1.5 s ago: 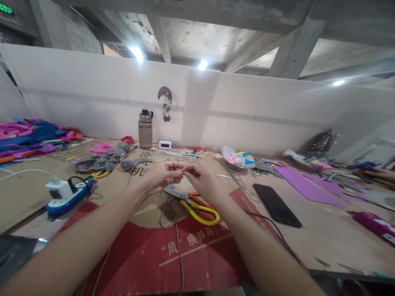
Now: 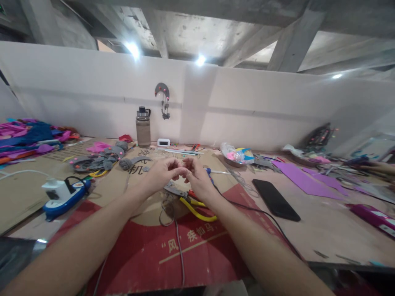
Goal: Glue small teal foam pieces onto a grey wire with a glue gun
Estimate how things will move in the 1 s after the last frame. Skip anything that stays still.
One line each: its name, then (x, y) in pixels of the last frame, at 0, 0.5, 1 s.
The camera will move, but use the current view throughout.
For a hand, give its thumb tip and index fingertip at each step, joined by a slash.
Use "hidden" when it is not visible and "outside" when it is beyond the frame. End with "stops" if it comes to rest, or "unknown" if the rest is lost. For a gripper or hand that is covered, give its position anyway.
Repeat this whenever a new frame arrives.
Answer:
left hand: (186, 169)/(181, 173) (181, 161)/(182, 165) (184, 167)/(182, 172)
right hand: (182, 168)/(183, 162) (187, 162)/(185, 163) (185, 166)/(182, 166)

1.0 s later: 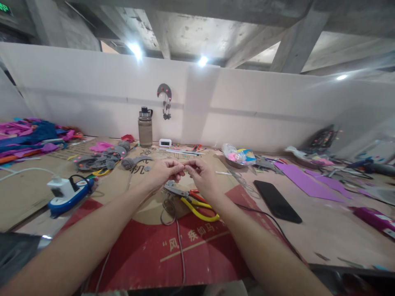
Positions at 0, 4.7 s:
left hand: (185, 167)/(183, 172) (166, 155)/(167, 158)

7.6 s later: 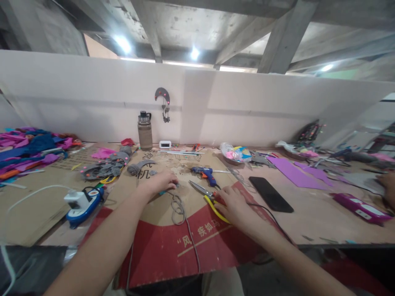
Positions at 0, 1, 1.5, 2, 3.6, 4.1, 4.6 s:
grey wire: (181, 210) (181, 210) (181, 210) (181, 210) (186, 207) (203, 196) (205, 192)
small teal foam piece: hidden (177, 179) (183, 173) (176, 169) (173, 165) (194, 201) hidden
red-handled scissors: (217, 196) (228, 202) stops
left hand: (176, 187)/(178, 187) (177, 177)/(181, 177) (184, 175)/(183, 176) (177, 166)/(175, 169) (175, 162)/(173, 164) (197, 197)/(196, 197) unknown
right hand: (217, 203)/(216, 198) (181, 182)/(181, 176) (183, 176)/(185, 169) (195, 183)/(192, 182) (182, 177)/(182, 179) (204, 155)/(205, 157) (216, 148)/(218, 150)

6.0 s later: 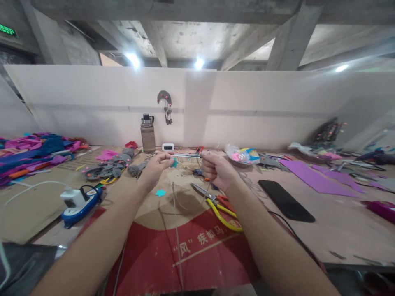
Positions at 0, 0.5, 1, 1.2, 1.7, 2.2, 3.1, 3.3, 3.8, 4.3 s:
grey wire: (188, 156) (186, 157) (203, 206) (202, 212) (199, 209) (198, 216) stops
small teal foam piece: (174, 163) (176, 167) (143, 149) (136, 146) (176, 163) (175, 164) (172, 163) (172, 163) (173, 161) (169, 160)
blue glue gun: (200, 173) (200, 173) (200, 173) (200, 173) hidden hidden hidden (200, 173) (204, 173) (212, 157)
left hand: (176, 161)/(174, 164) (176, 163)/(175, 166) (143, 146)/(143, 148) (135, 145)/(134, 146) (175, 160)/(175, 162) (176, 161)/(175, 164) (174, 165)/(173, 162) (174, 165)/(173, 162) (175, 164)/(174, 162) (173, 162)/(169, 162)
right hand: (203, 153)/(211, 161) (197, 155)/(201, 159) (198, 156)/(201, 159) (195, 161)/(197, 166) (184, 167)/(184, 157) (189, 164)/(189, 167) (189, 168)/(188, 173) (203, 168)/(207, 167) (207, 181)/(208, 179) (210, 166)/(209, 160)

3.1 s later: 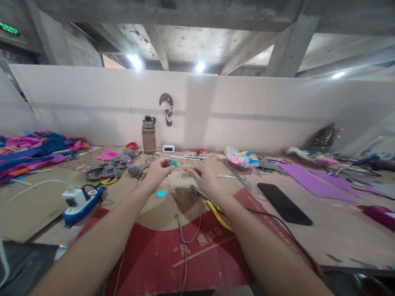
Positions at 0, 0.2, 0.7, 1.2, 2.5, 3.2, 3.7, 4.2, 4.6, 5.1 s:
blue glue gun: hidden (201, 174) (204, 175) (213, 159) (194, 159) stops
right hand: (190, 170)/(189, 174) (204, 169)/(207, 169) (207, 183)/(208, 180) (210, 168)/(209, 162) (191, 170)/(189, 165) (191, 170)/(190, 164) stops

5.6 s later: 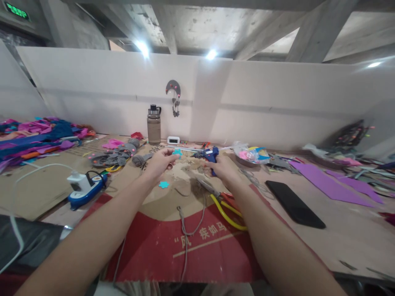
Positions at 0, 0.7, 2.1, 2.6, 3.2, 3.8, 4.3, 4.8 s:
small teal foam piece: (177, 153) (177, 154) (186, 160) (188, 161) (189, 165) (189, 166) stops
blue glue gun: (209, 155) (222, 167) stops
left hand: (182, 156)/(177, 154) (181, 157)/(178, 156) (191, 163)/(188, 162) (193, 165)/(191, 162) (193, 163)/(190, 162) (193, 161)/(190, 164) (194, 163)/(191, 166) (194, 164)/(192, 166)
right hand: (204, 162)/(205, 161) (182, 194)/(180, 193) (194, 160)/(193, 161) (195, 160)/(193, 161) (194, 160)/(193, 161) (195, 160)/(194, 162) (196, 159)/(196, 165) (196, 158)/(197, 167)

